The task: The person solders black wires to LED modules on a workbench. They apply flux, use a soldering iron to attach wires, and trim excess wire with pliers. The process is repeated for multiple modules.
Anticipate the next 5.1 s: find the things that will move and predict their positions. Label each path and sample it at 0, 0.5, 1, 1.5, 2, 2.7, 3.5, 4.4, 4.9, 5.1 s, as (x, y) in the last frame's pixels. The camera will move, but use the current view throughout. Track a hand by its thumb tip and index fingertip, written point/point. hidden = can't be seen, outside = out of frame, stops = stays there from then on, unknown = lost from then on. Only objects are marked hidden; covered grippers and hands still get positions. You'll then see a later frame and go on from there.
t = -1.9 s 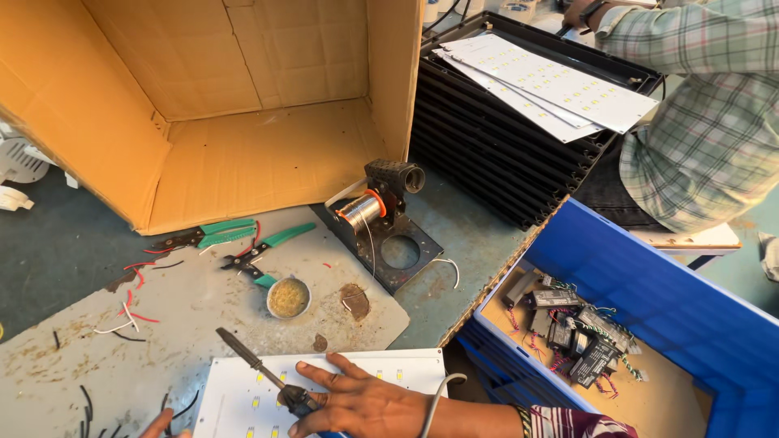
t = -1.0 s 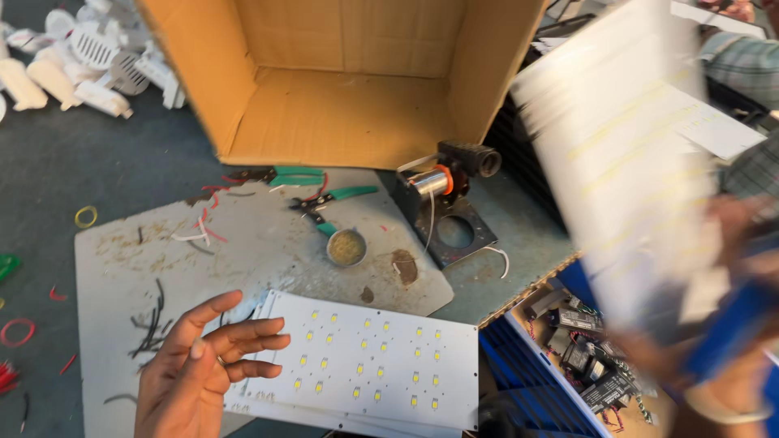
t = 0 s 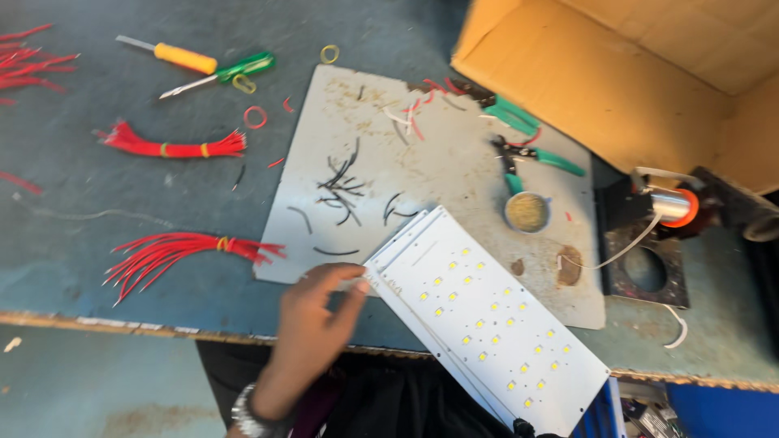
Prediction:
blue-handled soldering iron: (745, 322) (495, 326) (497, 309) (499, 308) (494, 307) (494, 306) (494, 305) (564, 310) (724, 319) outside
stack of white LED boards: (487, 322) (484, 310) (481, 300) (481, 302) (481, 302) (482, 302) (491, 308) (484, 312) stops
short black wire: hidden hidden hidden hidden hidden hidden (410, 243) (420, 274) (410, 279) (411, 281)
left hand: (363, 286)/(358, 272) (410, 324)/(403, 292) (337, 224)/(340, 205) (387, 196)/(389, 188) (379, 224)/(400, 198) (379, 222)/(386, 207) (413, 249)/(409, 237) (417, 278)/(420, 275) (406, 284)/(411, 283) (408, 285)/(411, 287)
right hand: (724, 303)/(766, 283) (486, 362)/(485, 340) (482, 349)/(487, 324) (477, 345)/(485, 320) (475, 341)/(483, 315) (473, 342)/(483, 313) (472, 341)/(480, 311) (530, 335)/(551, 308) (727, 372)/(731, 339) outside/(761, 363)

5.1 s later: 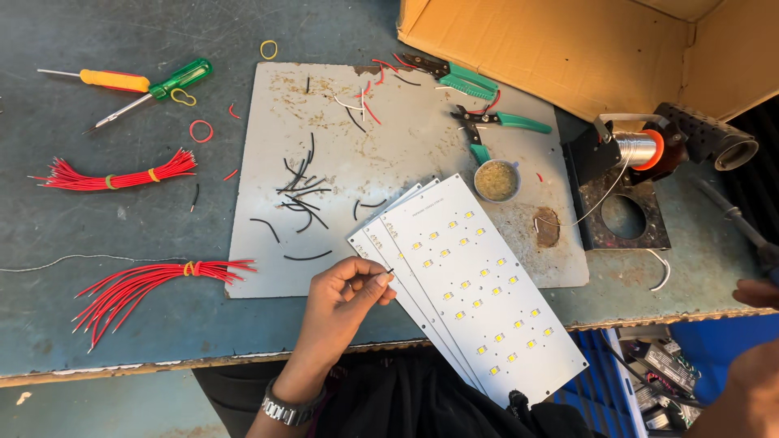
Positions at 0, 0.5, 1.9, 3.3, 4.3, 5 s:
blue-handled soldering iron: (767, 254) outside outside hidden hidden (739, 209)
short black wire: (387, 274) (379, 275) (403, 287) (341, 305) (315, 311) (340, 324)
green-handled wire stripper pliers: (481, 124) (481, 124) (481, 124) (435, 93) (419, 306) (425, 323)
left hand: (384, 278)/(388, 279) (381, 281)/(380, 282) (400, 295)/(405, 293) (334, 313)/(343, 307) (306, 326)/(310, 318) (335, 330)/(340, 329)
right hand: outside/(746, 290) outside outside (432, 130)/(445, 59) (445, 382)/(403, 283) (455, 386)/(419, 296)

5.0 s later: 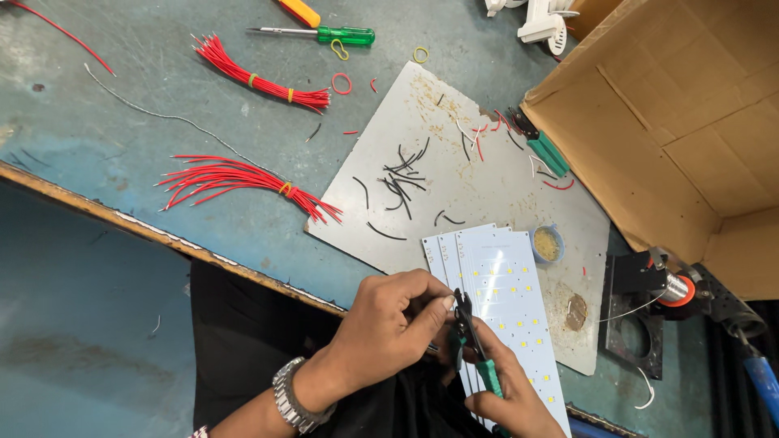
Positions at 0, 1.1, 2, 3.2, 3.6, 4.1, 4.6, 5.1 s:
short black wire: (450, 299) (474, 348) (468, 359) (415, 302) (452, 315) (434, 303) (457, 283) (502, 318)
green-handled wire stripper pliers: (470, 341) (492, 381) (477, 383) (467, 147) stops
small round flux cup: (547, 245) (547, 245) (547, 245) (547, 245) (547, 245) (546, 243) (585, 251) (543, 331)
left hand: (446, 301)/(446, 304) (469, 354)/(463, 350) (460, 364)/(462, 360) (412, 309)/(410, 310) (443, 321)/(441, 316) (430, 309)/(429, 306) (451, 288)/(446, 284) (492, 321)/(488, 312)
right hand: (478, 407)/(463, 316) outside/(471, 368) outside/(474, 373) (506, 193)/(532, 146) (562, 260)/(597, 216) (537, 272)/(574, 214) (565, 273)/(631, 229) (521, 356)/(618, 312)

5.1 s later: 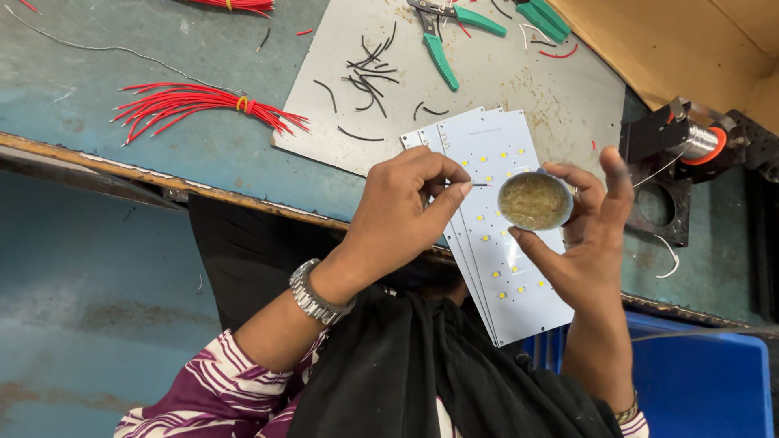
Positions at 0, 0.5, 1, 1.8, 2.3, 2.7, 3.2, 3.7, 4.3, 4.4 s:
short black wire: (475, 185) (484, 187) (496, 201) (456, 221) (467, 232) (468, 229) (473, 223) (462, 201) (428, 148) (431, 154)
small round flux cup: (534, 201) (538, 214) (550, 218) (510, 226) (507, 237) (501, 234) (493, 230) (539, 208) (581, 171) (581, 171)
left hand: (464, 189)/(461, 182) (472, 194)/(471, 187) (481, 206)/(476, 203) (444, 226)/(435, 222) (458, 237)/(448, 233) (460, 235)/(452, 230) (464, 230)/(456, 228) (456, 205)/(449, 201) (424, 150)/(413, 149) (427, 158)/(416, 156)
right hand: (513, 231)/(609, 156) (513, 244)/(617, 173) (521, 249)/(635, 182) (495, 258)/(579, 182) (493, 268)/(574, 191) (490, 265)/(565, 184) (485, 262)/(549, 181) (523, 240)/(617, 166) (555, 190)/(632, 141) (504, 217)/(530, 167)

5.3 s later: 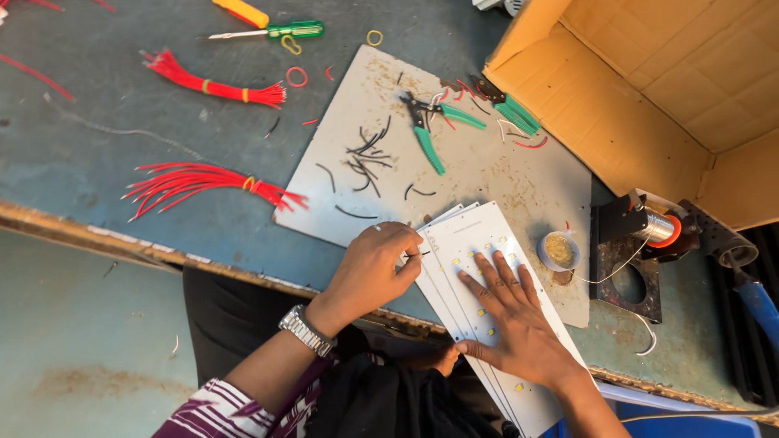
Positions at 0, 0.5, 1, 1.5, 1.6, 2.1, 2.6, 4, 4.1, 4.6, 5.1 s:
blue-handled soldering iron: (746, 288) (749, 287) (752, 286) (755, 285) (755, 287) (716, 296) (556, 238) (526, 228) (526, 228) (534, 229) (537, 228)
left hand: (417, 257)/(413, 250) (420, 245)/(413, 244) (419, 246)/(420, 238) (423, 248)/(419, 244) (420, 248)/(420, 242) (420, 247)/(424, 234) stops
right hand: (456, 350)/(462, 272) (477, 347)/(481, 275) (704, 343)/(707, 339) (755, 309)/(778, 310) (754, 299)/(775, 298) (728, 324)/(731, 319) (542, 243)/(542, 240) (511, 233)/(510, 231) (510, 233)/(510, 231) (517, 232)/(517, 230) (519, 232)/(519, 229)

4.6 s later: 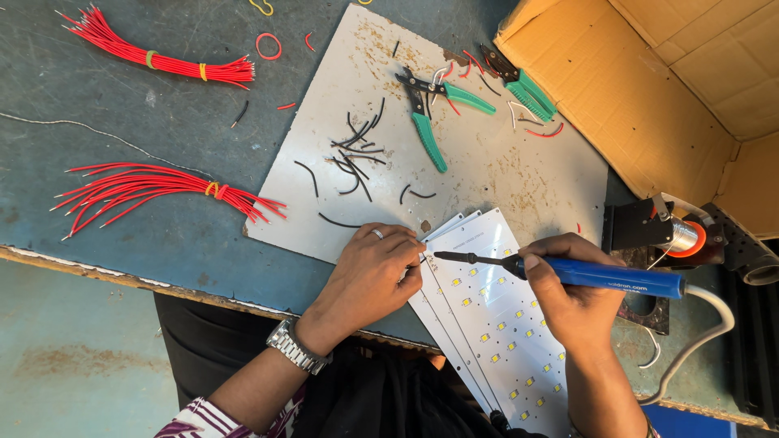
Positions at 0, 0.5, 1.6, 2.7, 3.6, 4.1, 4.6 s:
blue-handled soldering iron: (556, 270) (561, 270) (546, 260) (552, 263) (601, 286) (675, 335) outside
right hand: (530, 256)/(529, 253) (532, 256)/(532, 251) (524, 250)/(522, 247) (529, 252)/(527, 249) (583, 270)/(580, 264) (688, 334)/(683, 332) outside

